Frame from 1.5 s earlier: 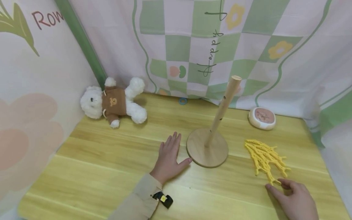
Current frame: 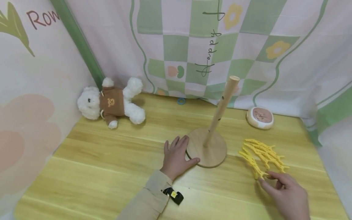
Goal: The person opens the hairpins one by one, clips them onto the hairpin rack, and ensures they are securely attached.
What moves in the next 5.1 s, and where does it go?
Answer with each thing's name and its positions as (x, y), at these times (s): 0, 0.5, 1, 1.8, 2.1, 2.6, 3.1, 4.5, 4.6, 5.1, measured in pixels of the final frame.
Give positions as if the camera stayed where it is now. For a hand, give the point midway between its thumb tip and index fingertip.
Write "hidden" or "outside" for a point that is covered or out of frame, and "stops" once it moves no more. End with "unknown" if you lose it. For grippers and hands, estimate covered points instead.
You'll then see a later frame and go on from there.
yellow branch-shaped hairpin: (252, 163) (243, 160) (232, 153) (220, 151) (221, 149) (223, 150) (220, 150) (214, 147) stops
right hand: (268, 177) (258, 173) (248, 167) (237, 161) (238, 158) (241, 156) (238, 158) (231, 154) stops

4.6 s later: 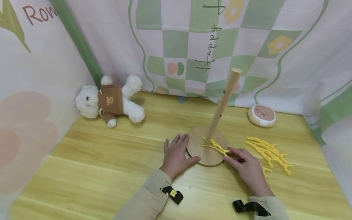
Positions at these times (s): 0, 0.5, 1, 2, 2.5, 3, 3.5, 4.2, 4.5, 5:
yellow branch-shaped hairpin: (216, 146) (215, 146) (214, 145) (209, 143) stops
right hand: (233, 153) (232, 153) (231, 152) (225, 149) (227, 147) (228, 149) (231, 153) (245, 162) (253, 167) (265, 171)

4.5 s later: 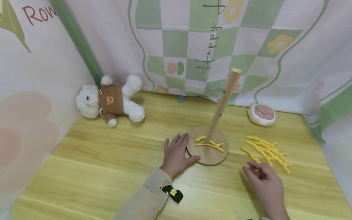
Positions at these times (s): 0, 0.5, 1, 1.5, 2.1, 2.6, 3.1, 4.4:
yellow branch-shaped hairpin: (252, 156) (252, 156) (255, 160) (254, 161) (247, 157) (234, 155) (227, 151) (218, 145)
right hand: (253, 166) (265, 170) (273, 170) (274, 170) (268, 166) (255, 164) (248, 160) (238, 152)

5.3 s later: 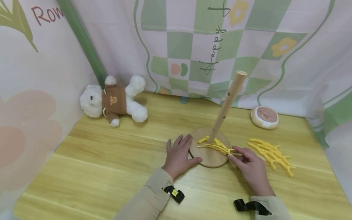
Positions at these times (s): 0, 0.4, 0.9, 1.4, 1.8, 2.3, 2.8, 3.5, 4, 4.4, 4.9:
right hand: (238, 152) (237, 151) (237, 150) (237, 150) (236, 150) (234, 148) (232, 147) (232, 146) (237, 148) (251, 153) (261, 157)

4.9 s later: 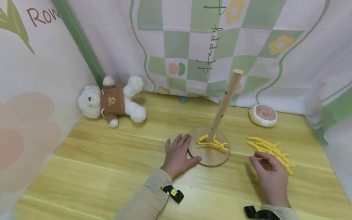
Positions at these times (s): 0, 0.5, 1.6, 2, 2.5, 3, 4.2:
yellow branch-shaped hairpin: (261, 149) (257, 151) (257, 156) (250, 153) (242, 150) (232, 148) (227, 144)
right hand: (260, 156) (266, 158) (276, 165) (269, 162) (259, 163) (250, 159) (246, 151)

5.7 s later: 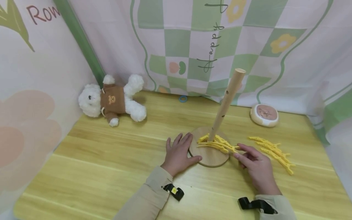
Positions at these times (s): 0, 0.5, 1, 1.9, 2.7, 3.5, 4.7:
yellow branch-shaped hairpin: (222, 142) (220, 142) (220, 141) (218, 140) (217, 140) stops
right hand: (243, 149) (240, 148) (240, 148) (239, 147) (237, 146) (233, 144) (234, 143)

